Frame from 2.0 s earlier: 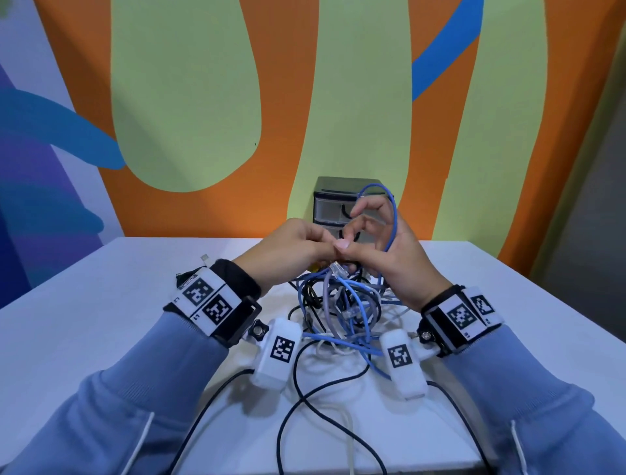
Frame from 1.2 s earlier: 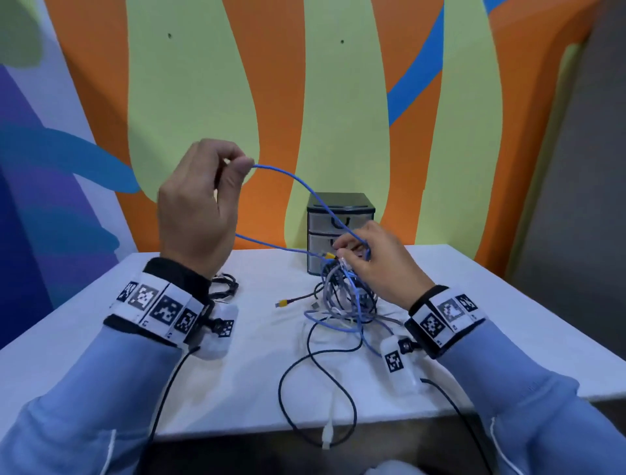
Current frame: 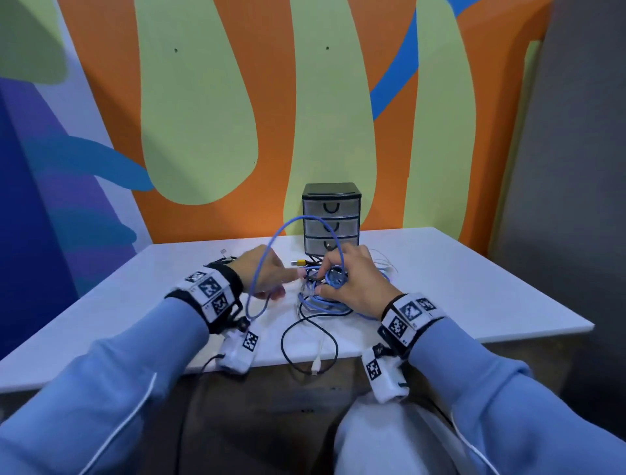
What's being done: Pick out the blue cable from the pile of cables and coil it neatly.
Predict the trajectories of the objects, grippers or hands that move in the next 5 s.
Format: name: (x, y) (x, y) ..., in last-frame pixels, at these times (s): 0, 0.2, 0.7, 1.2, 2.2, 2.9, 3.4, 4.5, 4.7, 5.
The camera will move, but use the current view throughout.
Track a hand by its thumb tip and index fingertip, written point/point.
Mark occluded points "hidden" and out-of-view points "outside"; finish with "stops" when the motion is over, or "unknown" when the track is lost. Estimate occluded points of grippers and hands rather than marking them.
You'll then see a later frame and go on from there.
blue network cable: (298, 218) (317, 272) (316, 308) (290, 284) (343, 298) (337, 303) (338, 217) (328, 176) (288, 185) (267, 205)
tangled pile of cables: (328, 289) (328, 287) (319, 283) (324, 290) (331, 288) (330, 279) (335, 275) (325, 291) (329, 282) (323, 274)
left hand: (303, 273)/(280, 293) (301, 256)/(291, 277) (301, 262)/(299, 279) (251, 239)/(256, 259) (323, 272)/(319, 275) (325, 244)/(329, 236) (312, 269)/(301, 275) (317, 164)/(307, 171) (278, 172)/(264, 178) (237, 193)/(230, 206)
right hand: (315, 288)/(321, 277) (316, 289)/(322, 277) (306, 280)/(309, 258) (325, 275)/(315, 267) (328, 258)/(327, 251) (327, 246)/(327, 244) (365, 197)/(364, 214) (308, 274)/(297, 280) (337, 272)/(329, 285) (326, 261)/(333, 243)

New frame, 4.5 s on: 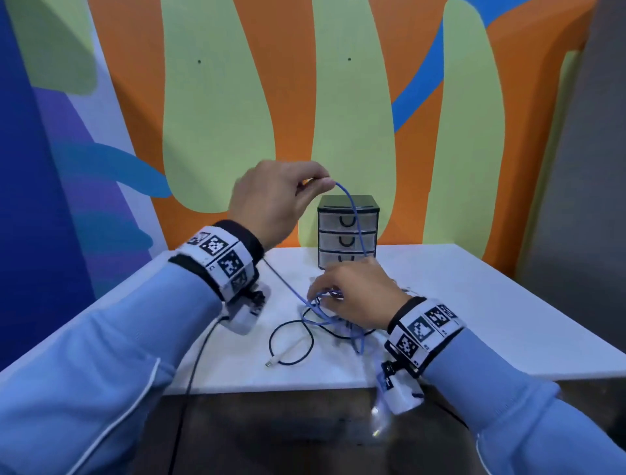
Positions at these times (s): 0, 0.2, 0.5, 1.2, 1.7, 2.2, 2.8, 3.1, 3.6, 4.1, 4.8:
blue network cable: (344, 191) (302, 199) (280, 219) (338, 343) (346, 317) (302, 234) (277, 230) (414, 180) (349, 192) (354, 177) (267, 219)
tangled pile of cables: (337, 311) (341, 302) (335, 294) (338, 295) (350, 294) (370, 278) (378, 287) (373, 291) (377, 294) (375, 291) (368, 277)
left hand: (333, 179)/(323, 185) (292, 186)/(278, 191) (250, 205)/(242, 218) (329, 257)/(341, 231) (354, 256)/(346, 268) (271, 226)/(274, 244) (216, 225)/(215, 240) (311, 236)/(338, 219) (357, 276)/(361, 278) (352, 271)/(356, 276) (205, 179)/(213, 179)
right hand: (320, 292)/(308, 298) (350, 291)/(341, 305) (340, 280)/(348, 262) (346, 286)/(344, 272) (356, 301)/(361, 284) (402, 266)/(363, 252) (378, 297)/(386, 278) (368, 290)/(384, 279) (362, 279)/(374, 271) (379, 268)/(354, 263) (396, 272)/(369, 251)

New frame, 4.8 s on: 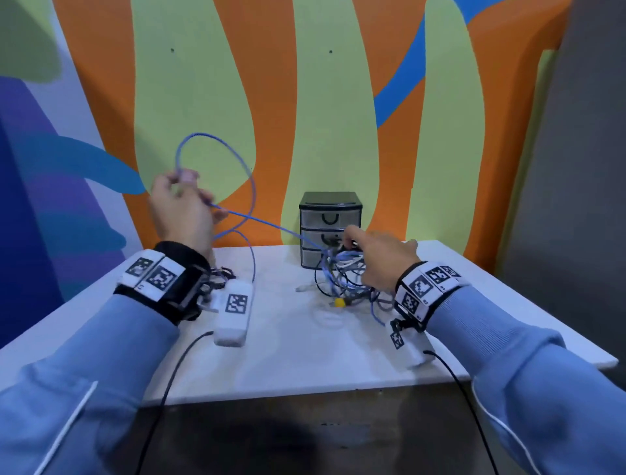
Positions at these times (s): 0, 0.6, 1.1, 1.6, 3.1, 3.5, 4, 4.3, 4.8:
blue network cable: (245, 216) (252, 252) (244, 269) (290, 176) (321, 312) (347, 301) (283, 265) (271, 232) (329, 260)
tangled pile of cables: (350, 276) (355, 282) (346, 289) (363, 278) (364, 366) stops
left hand: (176, 174)/(184, 174) (202, 233)/(178, 193) (329, 288)/(315, 276) (279, 172)/(275, 178) (314, 313)/(309, 333) (326, 342)/(343, 328) (265, 258)/(234, 260) (229, 193)/(203, 205) (268, 268)/(281, 270)
right hand: (378, 270)/(351, 249) (346, 265)/(346, 264) (342, 277)/(340, 263) (363, 276)/(370, 261) (351, 253)/(317, 250) (326, 251)/(299, 249) (323, 263)/(293, 293) (300, 248)/(292, 281) (329, 214)/(308, 215)

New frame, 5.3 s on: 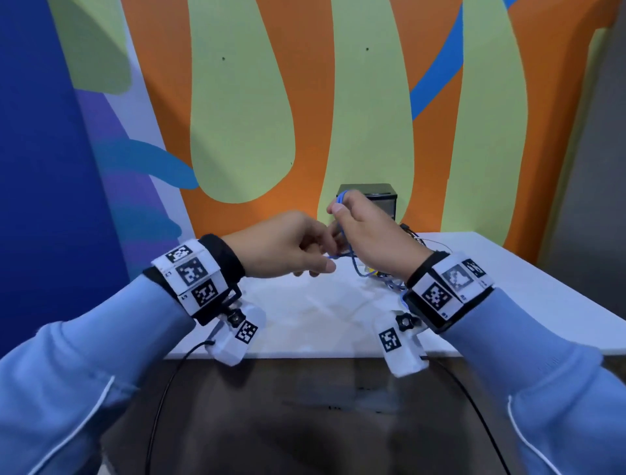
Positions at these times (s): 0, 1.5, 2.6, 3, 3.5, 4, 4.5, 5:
blue network cable: (346, 250) (378, 196) (369, 251) (381, 270) (362, 276) (373, 279) (375, 270) (382, 305)
left hand: (333, 264)/(333, 259) (285, 252)/(265, 282) (314, 257)/(318, 267) (370, 310)/(348, 323) (373, 307)/(357, 319) (344, 270)/(332, 306) (381, 327)/(370, 344) (345, 265)/(314, 300)
right hand: (334, 203)/(332, 216) (440, 183)/(432, 186) (403, 205)/(382, 217) (380, 223)/(357, 220) (364, 245)/(345, 246) (381, 245)/(365, 257) (373, 249)/(356, 252) (382, 278)/(363, 295)

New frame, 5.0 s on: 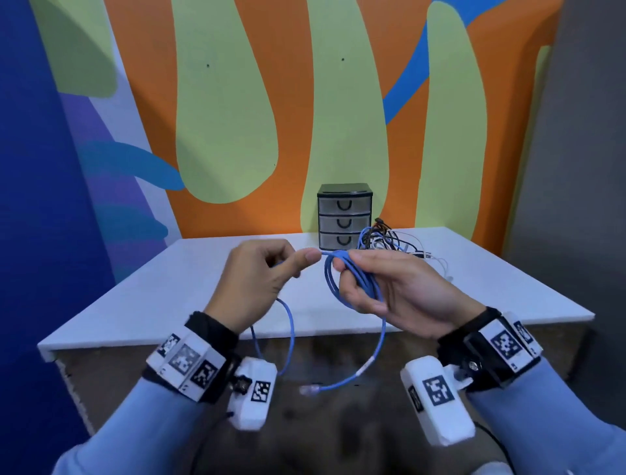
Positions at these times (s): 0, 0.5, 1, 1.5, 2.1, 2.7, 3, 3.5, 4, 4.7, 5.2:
blue network cable: (352, 279) (365, 288) (363, 280) (362, 308) (378, 317) (378, 313) (373, 311) (367, 312) (362, 288) (353, 338) (344, 337)
left hand: (320, 245)/(296, 278) (360, 333)/(360, 325) (350, 318)/(362, 321) (308, 328)/(316, 288) (305, 345)/(317, 334) (345, 366)/(348, 357) (300, 311)/(305, 313) (296, 296)/(309, 295) (342, 385)/(349, 365) (354, 333)/(338, 319) (333, 298)/(322, 322)
right hand: (352, 256)/(336, 271) (374, 258)/(346, 248) (361, 261)/(343, 266) (354, 289)/(350, 319) (391, 280)/(395, 295) (392, 277)/(364, 277) (383, 273)/(377, 290) (382, 273)/(377, 290) (363, 265)/(340, 257) (335, 304)/(360, 332) (340, 291)/(340, 328)

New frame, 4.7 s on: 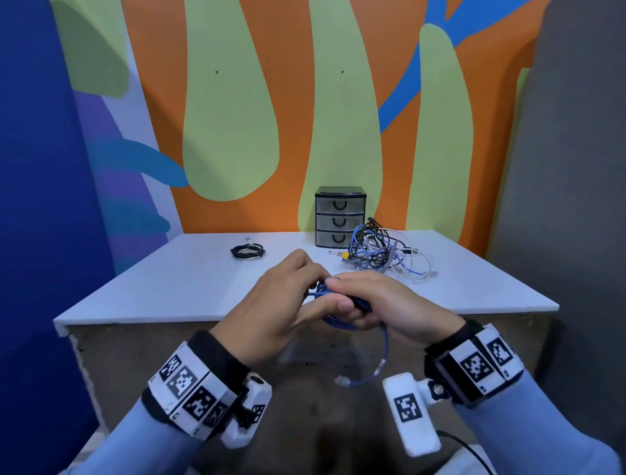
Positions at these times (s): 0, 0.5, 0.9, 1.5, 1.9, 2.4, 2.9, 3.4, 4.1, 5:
blue network cable: (344, 308) (337, 305) (344, 309) (338, 300) (337, 308) (337, 308) (346, 296) (366, 288) (338, 306) (339, 302)
left hand: (346, 301)/(332, 294) (329, 272)/(319, 294) (316, 289)/(322, 276) (336, 310)/(327, 268) (329, 319)/(342, 299) (329, 295)/(316, 294) (330, 303)/(338, 311) (299, 297)/(302, 291) (342, 319)/(318, 290) (308, 287)/(317, 284)
right hand: (330, 280)/(350, 302) (335, 267)/(334, 297) (358, 275)/(368, 298) (353, 270)/(342, 298) (345, 271)/(336, 302) (344, 279)/(347, 307) (360, 272)/(363, 293) (389, 263)/(379, 288) (356, 283)/(357, 308) (364, 282)/(357, 302)

